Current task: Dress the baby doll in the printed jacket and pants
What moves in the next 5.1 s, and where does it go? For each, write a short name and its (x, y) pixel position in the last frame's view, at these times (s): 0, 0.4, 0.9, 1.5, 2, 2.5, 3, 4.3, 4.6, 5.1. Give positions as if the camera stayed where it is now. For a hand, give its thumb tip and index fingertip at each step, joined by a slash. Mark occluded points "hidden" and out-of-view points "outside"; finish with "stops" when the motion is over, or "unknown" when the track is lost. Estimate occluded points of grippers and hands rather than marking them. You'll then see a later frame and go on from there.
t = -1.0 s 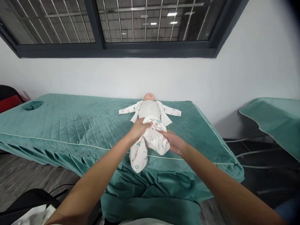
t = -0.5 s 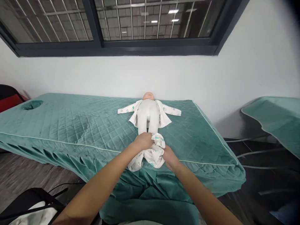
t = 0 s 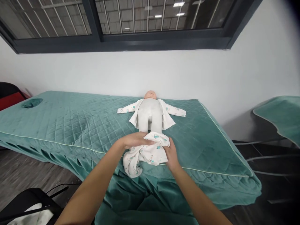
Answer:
white printed baby pants: (148, 152) (149, 139) (150, 135) (144, 129) (143, 134) (144, 133) (145, 132) (152, 150) (149, 150) (148, 146)
left hand: (155, 144)/(157, 143) (155, 127)/(154, 124) (153, 123)/(151, 123) (141, 122)/(143, 123) (140, 118)/(140, 123) (141, 124)/(140, 124) (141, 126)/(143, 125) (146, 149)/(146, 149) (141, 152)/(140, 153) (140, 145)/(138, 142)
right hand: (161, 143)/(162, 139) (165, 134)/(165, 133) (163, 129)/(164, 123) (144, 120)/(150, 122) (141, 131)/(143, 130) (142, 123)/(142, 125) (145, 123)/(144, 124) (149, 138)/(147, 138) (148, 141)/(147, 139) (147, 137)/(147, 137)

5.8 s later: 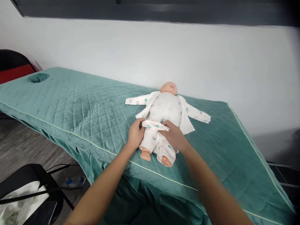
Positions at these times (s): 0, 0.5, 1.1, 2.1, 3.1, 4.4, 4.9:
white printed baby pants: (157, 140) (159, 142) (159, 146) (159, 136) stops
left hand: (145, 125)/(147, 121) (142, 123)/(144, 122) (149, 132)/(147, 132) (147, 117)/(145, 119) (152, 122)/(153, 120) (152, 116)/(151, 111) (157, 117)/(158, 117)
right hand: (160, 130)/(161, 129) (176, 137)/(177, 139) (175, 143)/(177, 143) (181, 121)/(183, 125) (176, 123)/(177, 123) (178, 124)/(178, 123) (174, 122)/(177, 124)

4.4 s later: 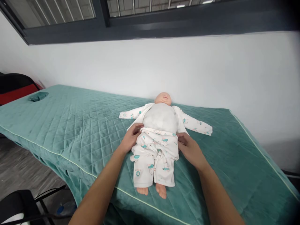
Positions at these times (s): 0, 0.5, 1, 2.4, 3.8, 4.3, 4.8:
white printed baby pants: (156, 155) (154, 157) (153, 147) (155, 151) (155, 152) (158, 152) (158, 154)
left hand: (144, 131)/(144, 125) (150, 132)/(151, 132) (150, 113)/(147, 117) (146, 125)/(145, 123) (149, 128)/(148, 126) (146, 128)/(149, 123) (146, 131)/(151, 123)
right hand: (174, 140)/(174, 139) (169, 138)/(173, 140) (170, 117)/(173, 122) (174, 135)/(177, 131) (173, 133)/(172, 128) (173, 130)/(173, 125) (180, 132)/(182, 124)

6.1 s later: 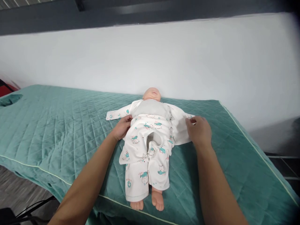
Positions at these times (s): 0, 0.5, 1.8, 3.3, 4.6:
white printed baby pants: (147, 154) (146, 156) (146, 155) (149, 148) (148, 147)
left hand: (137, 122)/(134, 121) (140, 122)/(140, 118) (143, 119)/(139, 118) (128, 115)/(125, 118) (119, 123)/(121, 119)
right hand: (186, 119)/(187, 122) (158, 125)/(161, 119) (157, 121)/(161, 123) (164, 115)/(164, 117) (165, 115)/(167, 119)

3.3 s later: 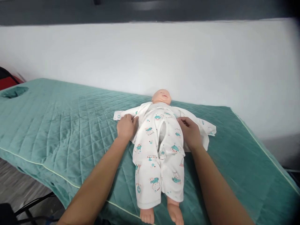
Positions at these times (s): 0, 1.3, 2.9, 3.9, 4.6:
white printed baby pants: (158, 153) (158, 153) (156, 151) (158, 150) (159, 147)
left hand: (137, 116)/(133, 119) (128, 124)/(130, 120) (143, 144)/(144, 144) (146, 130)/(149, 126) (152, 123)/(151, 122)
right hand: (176, 119)/(176, 122) (179, 121)/(179, 124) (180, 138)/(182, 143) (174, 133)/(175, 132) (175, 123)/(172, 123)

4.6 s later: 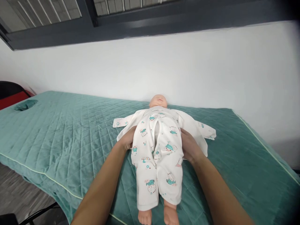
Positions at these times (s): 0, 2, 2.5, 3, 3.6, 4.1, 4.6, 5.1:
white printed baby pants: (157, 153) hidden (158, 162) (158, 165) (157, 166) (157, 166) (158, 163) (158, 162)

